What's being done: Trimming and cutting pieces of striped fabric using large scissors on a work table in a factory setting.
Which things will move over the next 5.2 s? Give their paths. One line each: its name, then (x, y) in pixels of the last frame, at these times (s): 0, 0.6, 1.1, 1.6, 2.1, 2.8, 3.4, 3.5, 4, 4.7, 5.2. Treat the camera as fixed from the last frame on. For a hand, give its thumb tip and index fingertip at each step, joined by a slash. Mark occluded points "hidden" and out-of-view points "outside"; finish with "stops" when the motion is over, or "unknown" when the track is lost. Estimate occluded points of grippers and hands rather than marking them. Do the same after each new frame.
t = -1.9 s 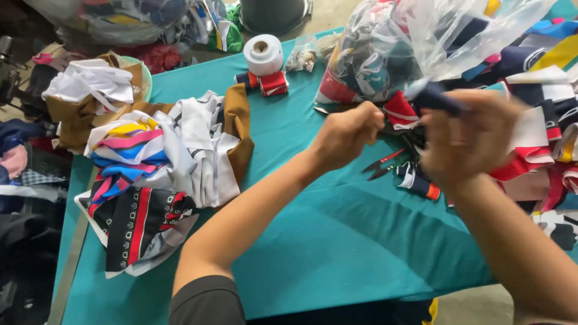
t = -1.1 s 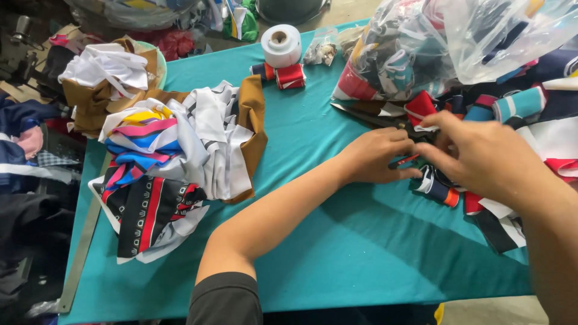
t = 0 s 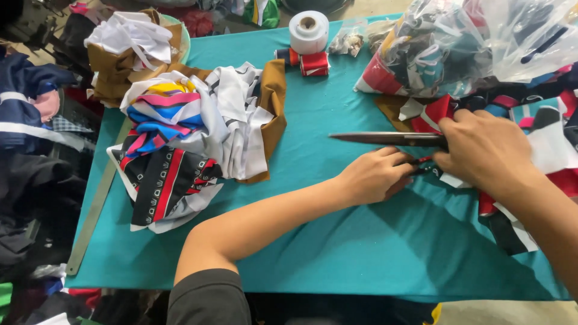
large black-handled scissors: (415, 139) (358, 138) (322, 134) (360, 121) (374, 114) (360, 114) stops
blue and pink striped fabric: (164, 117) (164, 117) (164, 117) (180, 113) (167, 115) (165, 126) (183, 128) (188, 123) (256, 101) (358, 199) (345, 207)
white fabric piece: (240, 122) (240, 122) (240, 122) (240, 122) (240, 122) (240, 122) (240, 122) (240, 122) (240, 122) (238, 137) (217, 125)
left hand: (411, 178)/(413, 171) (373, 142)/(382, 151) (332, 145)/(332, 170) (190, 124)/(172, 96) (130, 82)/(130, 82) (205, 154)/(213, 141) (207, 158)/(122, 119) (207, 154)/(119, 120) (197, 146)/(156, 121) (225, 133)/(181, 93) (314, 155)/(310, 129)
right hand: (441, 152)/(454, 140) (383, 167)/(386, 141) (345, 194)/(336, 152) (372, 156)/(384, 127) (414, 154)/(402, 113) (284, 155)/(261, 141) (194, 109)/(220, 120) (196, 86)/(220, 102) (321, 55)/(301, 37) (373, 162)/(369, 154) (358, 192)/(353, 176)

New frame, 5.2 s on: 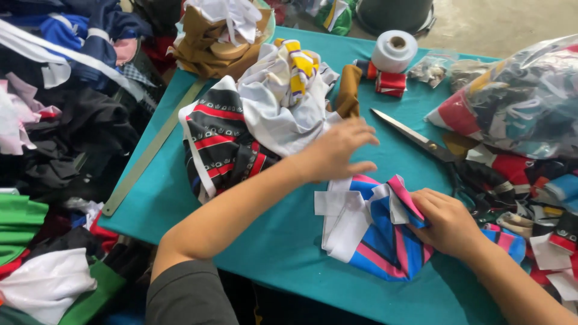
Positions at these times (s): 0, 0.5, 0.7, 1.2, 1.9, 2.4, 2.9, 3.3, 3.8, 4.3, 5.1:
blue and pink striped fabric: (387, 230) (434, 198) (429, 201) (424, 200) (443, 193) (436, 192) (435, 194) (436, 199) (430, 201) (434, 193) (439, 202)
mustard brown fabric piece: (348, 93) (388, 112) (379, 116) (266, 105) (246, 101) stops
white fabric piece: (282, 113) (282, 113) (282, 113) (282, 113) (319, 127) (316, 121) (298, 104) (306, 108) stops
left hand: (373, 170)/(376, 144) (370, 163)/(374, 133) (348, 136)/(353, 135) (258, 70)/(243, 41) (359, 181)/(379, 147) (308, 90)/(317, 86) (260, 68)/(256, 52) (421, 196)/(420, 142) (414, 166)/(404, 168) (391, 146)/(400, 139) (445, 279)/(438, 249)
right hand: (404, 219)/(404, 202) (462, 176)/(460, 160) (451, 181)/(447, 166) (448, 181)/(444, 165) (479, 168)/(473, 173) (470, 166)/(461, 166) (465, 167)/(458, 160) (466, 170)/(455, 169) (471, 172)/(457, 167) (521, 161)/(509, 170) (503, 161)/(494, 148)

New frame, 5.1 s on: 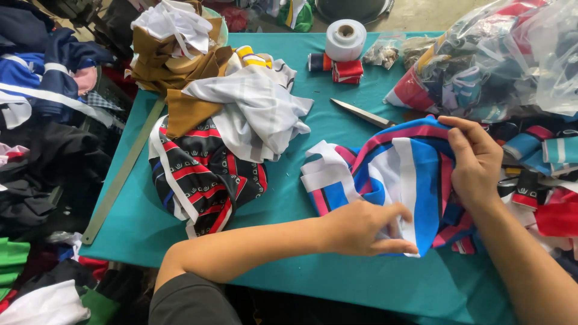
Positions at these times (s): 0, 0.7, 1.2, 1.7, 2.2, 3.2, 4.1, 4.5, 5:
blue and pink striped fabric: (397, 181) (344, 100) (348, 148) (422, 149) (409, 177) (378, 178) (379, 181) (373, 181) (373, 183)
left hand: (408, 254)/(404, 226) (217, 56)/(245, 35) (363, 226)/(352, 225) (408, 187)/(410, 186) (374, 157)/(369, 151) (335, 153)/(332, 153) (333, 169)/(340, 161) (331, 159)/(339, 157) (336, 159)/(337, 154)
right hand: (451, 131)/(442, 120) (475, 123)/(476, 105) (382, 198)/(387, 144) (440, 159)/(446, 169) (466, 174)/(447, 164) (409, 166)/(411, 134) (413, 146)/(419, 133) (386, 174)/(396, 138) (390, 171)/(396, 156)

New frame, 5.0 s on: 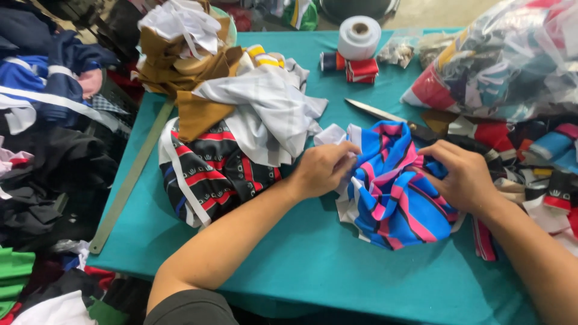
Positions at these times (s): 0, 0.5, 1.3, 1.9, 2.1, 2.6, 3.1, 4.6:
large black-handled scissors: (411, 126) (411, 126) (411, 126) (411, 126) (413, 122) (433, 113) (504, 151) hidden
blue and pink striped fabric: (396, 185) (395, 182) (403, 178) (388, 194) (387, 194) (383, 192) (385, 192) (398, 198)
left hand: (356, 160)/(356, 155) (352, 160)/(353, 161) (354, 153)/(351, 153) (368, 188)/(380, 143) (349, 182)/(367, 159) (348, 182)/(364, 157) (347, 179)/(365, 158) (305, 134)/(315, 139)
right hand: (412, 172)/(418, 156) (414, 168)/(421, 155) (443, 145)/(451, 141) (400, 154)/(395, 128) (423, 143)/(427, 120) (446, 137)/(453, 114) (519, 169)/(529, 150) (471, 155)/(465, 146)

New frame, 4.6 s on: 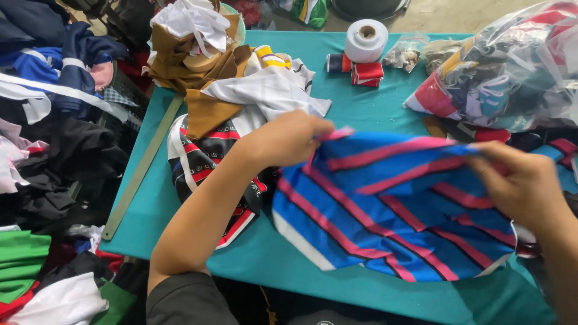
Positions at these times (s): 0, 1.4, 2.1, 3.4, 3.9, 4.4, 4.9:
blue and pink striped fabric: (397, 203) (419, 198) (406, 218) (377, 172) (394, 154) (397, 129) (395, 137)
left hand: (312, 137)/(321, 143) (365, 125)/(366, 132) (356, 179)/(337, 175) (331, 102)/(325, 106) (364, 185)/(358, 154) (344, 122)/(354, 112) (333, 128)/(356, 118)
right hand: (471, 167)/(466, 157) (486, 157)/(493, 138) (457, 223)/(446, 196) (501, 107)/(503, 103) (440, 162)/(446, 138) (441, 166)/(449, 158) (389, 210)/(390, 194)

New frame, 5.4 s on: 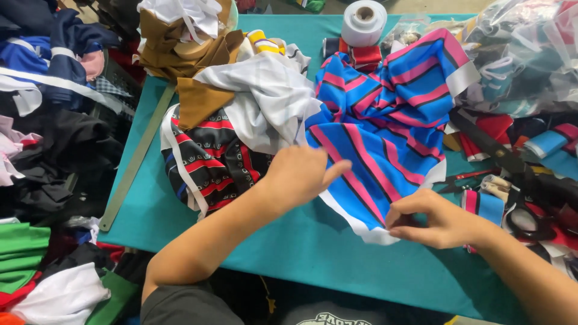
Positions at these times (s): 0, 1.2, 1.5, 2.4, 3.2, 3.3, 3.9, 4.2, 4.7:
blue and pink striped fabric: (384, 135) (394, 123) (393, 122) (393, 108) (394, 110) (394, 109) (391, 116) (390, 116) (389, 111)
left hand: (347, 165)/(313, 175) (317, 37)/(332, 8) (361, 137)/(340, 135) (380, 167)/(375, 119) (377, 167)/(378, 133) (372, 168)/(373, 123) (379, 180)/(389, 174) (385, 192)/(396, 178) (377, 177)/(389, 159)
right hand: (388, 231)/(386, 234) (463, 135)/(460, 131) (453, 141)/(452, 142) (406, 170)/(409, 147) (396, 190)/(407, 169) (396, 180)/(396, 166) (413, 180)/(411, 152) (396, 184)/(399, 175) (396, 176)/(401, 153)

